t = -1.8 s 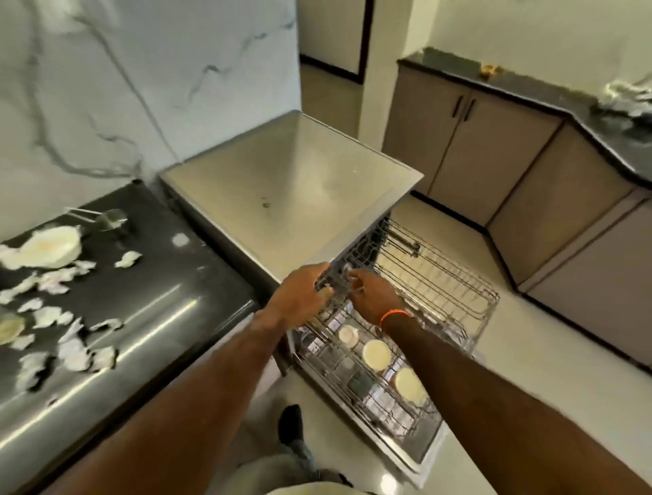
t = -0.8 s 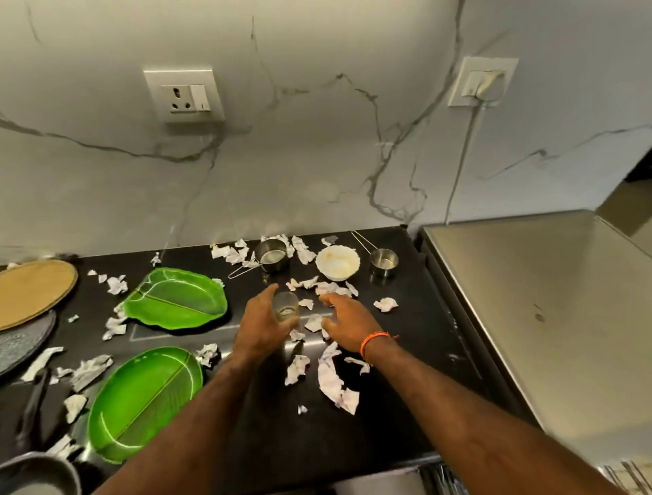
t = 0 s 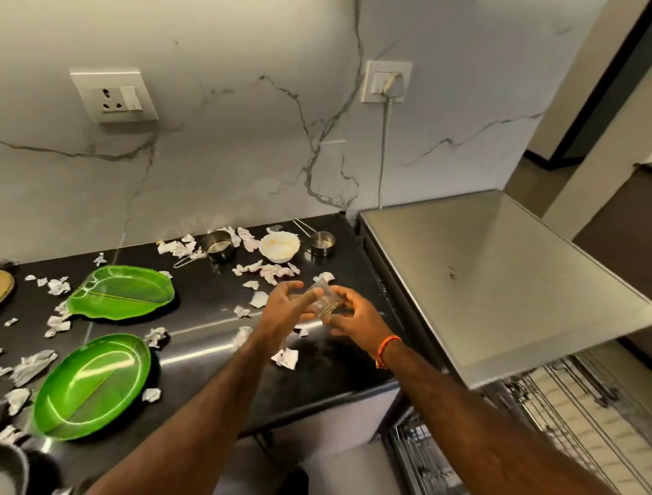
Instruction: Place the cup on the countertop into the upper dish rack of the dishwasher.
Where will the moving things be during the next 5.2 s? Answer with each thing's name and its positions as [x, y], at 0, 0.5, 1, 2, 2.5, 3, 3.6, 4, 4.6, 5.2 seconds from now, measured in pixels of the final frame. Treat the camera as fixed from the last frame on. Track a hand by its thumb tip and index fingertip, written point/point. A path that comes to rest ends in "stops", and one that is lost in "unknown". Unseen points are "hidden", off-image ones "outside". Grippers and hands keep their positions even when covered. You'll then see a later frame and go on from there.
small clear glass cup: [325, 299] [489, 375] [568, 455] [521, 436] stops
larger steel measuring cup: [218, 245] [218, 245] [218, 245] [218, 245] [218, 245] [218, 245] [218, 245] [218, 245] [218, 245] [201, 251]
left hand: [322, 291]/[304, 286] [483, 369]/[491, 367] [567, 447]/[573, 434] [523, 432]/[522, 420] [543, 439]/[539, 413] [509, 418]/[505, 383] [298, 321]/[284, 290] [230, 276]/[217, 251] [198, 247]/[197, 239] [200, 236]/[197, 251]
right hand: [321, 320]/[329, 290] [496, 393]/[512, 374] [581, 466]/[588, 448] [526, 448]/[529, 439] [569, 464]/[564, 445] [535, 416]/[521, 389] [340, 322]/[331, 302] [259, 272]/[256, 253] [224, 245]/[227, 246] [219, 246]/[207, 236]

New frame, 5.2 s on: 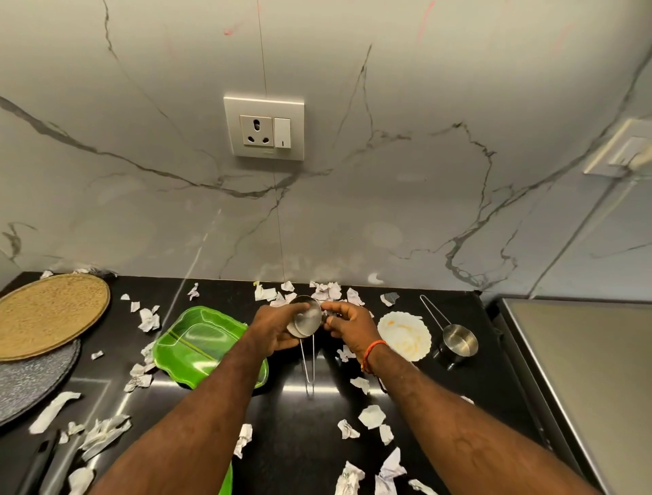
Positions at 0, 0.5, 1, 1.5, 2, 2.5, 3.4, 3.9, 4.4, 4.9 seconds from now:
larger steel measuring cup: [305, 316] [300, 310] [385, 351] outside outside outside outside outside outside outside
left hand: [312, 305]/[301, 318] [301, 298]/[303, 308] [383, 366]/[378, 344] outside outside outside outside outside outside [456, 484]/[429, 424]
right hand: [332, 324]/[321, 309] [312, 327]/[322, 307] [406, 405]/[405, 385] outside outside outside outside outside outside [506, 494]/[504, 446]

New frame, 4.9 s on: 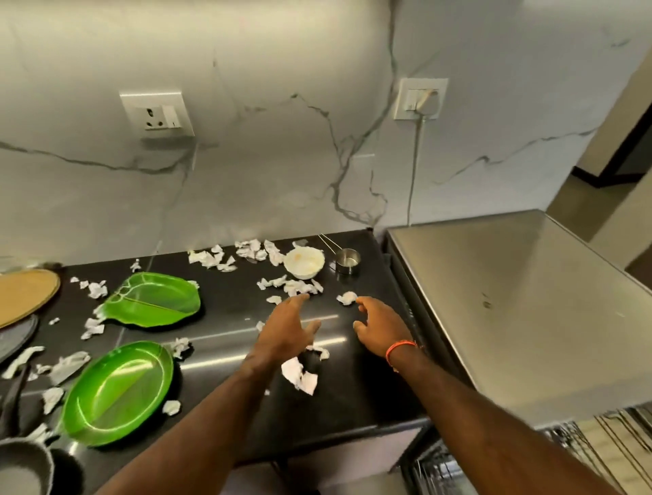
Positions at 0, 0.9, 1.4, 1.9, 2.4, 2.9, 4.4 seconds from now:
smaller steel measuring cup: [347, 260] [346, 268] [342, 282] [372, 303] [515, 343] outside [639, 458]
left hand: [320, 322]/[305, 296] [315, 266]/[312, 247] [346, 277]/[346, 276] [381, 325]/[375, 284] [525, 372]/[529, 328] outside [642, 477]/[643, 442]
right hand: [356, 324]/[358, 301] [333, 272]/[354, 261] [343, 292]/[347, 280] [406, 321]/[404, 303] [547, 382]/[550, 362] outside outside

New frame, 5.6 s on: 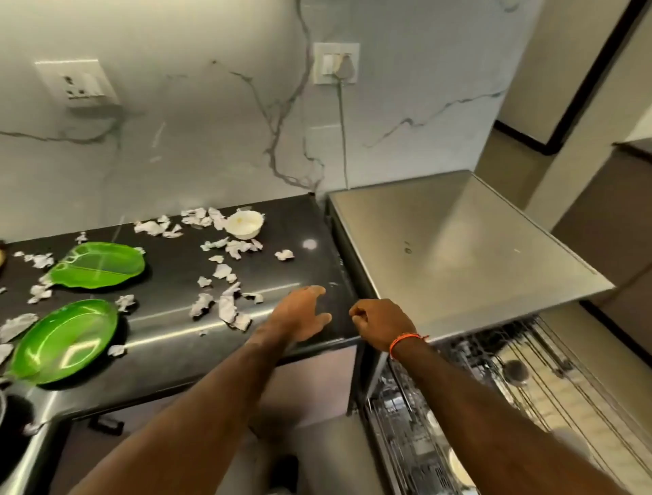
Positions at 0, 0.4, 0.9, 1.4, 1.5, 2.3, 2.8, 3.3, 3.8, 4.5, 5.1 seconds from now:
small white scalloped bowl: [244, 223] [244, 223] [244, 223] [239, 221] [238, 219] [278, 242] [375, 260] [489, 321] [588, 399] [563, 391] [569, 397]
left hand: [330, 314]/[321, 286] [242, 272]/[233, 249] [225, 239]/[217, 213] [231, 231]/[227, 215] [230, 226]/[228, 220] [258, 237]/[266, 217] [362, 284]/[374, 238] [466, 343]/[488, 306] [574, 411]/[594, 374] [551, 395]/[561, 374] [562, 394]/[572, 377]
right hand: [354, 319]/[350, 316] [279, 263]/[275, 260] [250, 234]/[259, 209] [245, 231]/[254, 210] [244, 229]/[254, 210] [277, 255]/[295, 232] [361, 285]/[389, 251] [470, 344]/[506, 324] [573, 406]/[613, 409] [559, 393]/[575, 396] [572, 405]/[589, 411]

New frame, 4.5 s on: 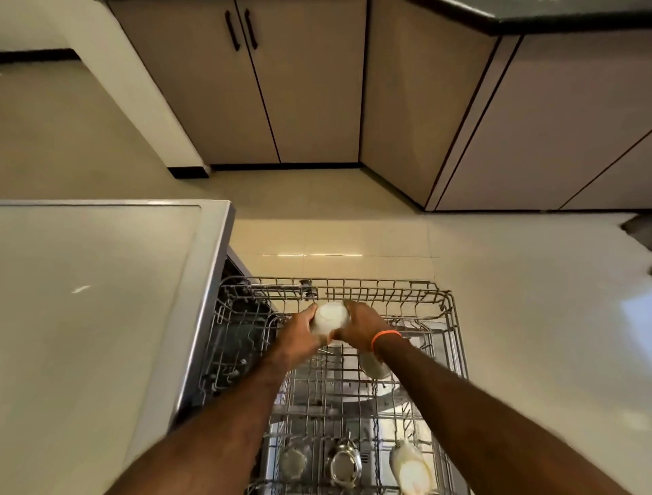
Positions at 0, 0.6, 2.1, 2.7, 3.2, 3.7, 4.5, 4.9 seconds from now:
upper wire dishwasher rack: [331, 398] [331, 398] [331, 398] [331, 398] [331, 398] [331, 398] [321, 418] [245, 415]
left hand: [328, 344]/[313, 304] [332, 336]/[320, 305] outside outside outside outside outside/[442, 494] outside/[319, 488]
right hand: [330, 338]/[339, 313] [346, 334]/[357, 314] outside outside [624, 491]/[549, 467] [502, 385]/[465, 408] [455, 387]/[438, 405] [349, 386]/[332, 401]

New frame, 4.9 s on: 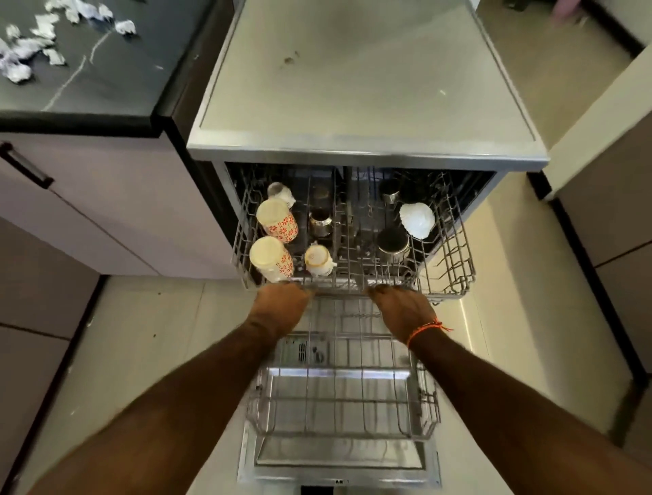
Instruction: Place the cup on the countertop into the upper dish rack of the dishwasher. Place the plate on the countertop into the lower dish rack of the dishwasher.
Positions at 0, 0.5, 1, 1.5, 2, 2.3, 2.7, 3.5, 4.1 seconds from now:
upper wire dishwasher rack: [351, 230] [344, 203] [345, 196] [349, 196] [349, 196] [349, 196] [349, 196] [349, 196] hidden
left hand: [293, 295]/[311, 281] [303, 226]/[316, 210] [314, 225]/[314, 196] [311, 371]/[297, 333] outside outside outside outside outside
right hand: [384, 301]/[370, 289] [380, 234]/[363, 217] [377, 219]/[365, 198] [405, 384]/[401, 348] outside outside outside outside outside

